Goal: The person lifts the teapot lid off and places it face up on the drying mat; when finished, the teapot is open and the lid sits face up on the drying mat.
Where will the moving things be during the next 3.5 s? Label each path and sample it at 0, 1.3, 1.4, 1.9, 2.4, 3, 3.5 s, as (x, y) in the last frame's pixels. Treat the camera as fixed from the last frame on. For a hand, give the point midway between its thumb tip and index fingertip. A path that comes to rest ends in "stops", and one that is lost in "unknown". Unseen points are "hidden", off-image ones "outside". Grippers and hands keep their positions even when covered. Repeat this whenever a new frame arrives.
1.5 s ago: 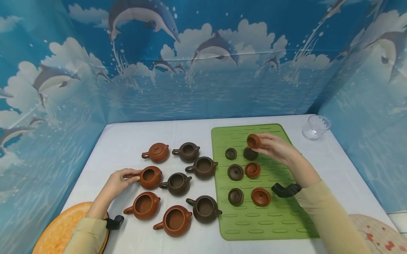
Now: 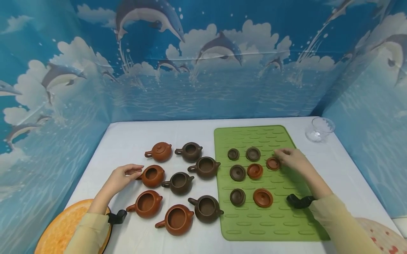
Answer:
small reddish-brown clay teapot lid: (161, 147) (161, 149) (160, 148) (159, 148) (171, 144) (256, 157) (282, 178)
left hand: (149, 170) (161, 151) stops

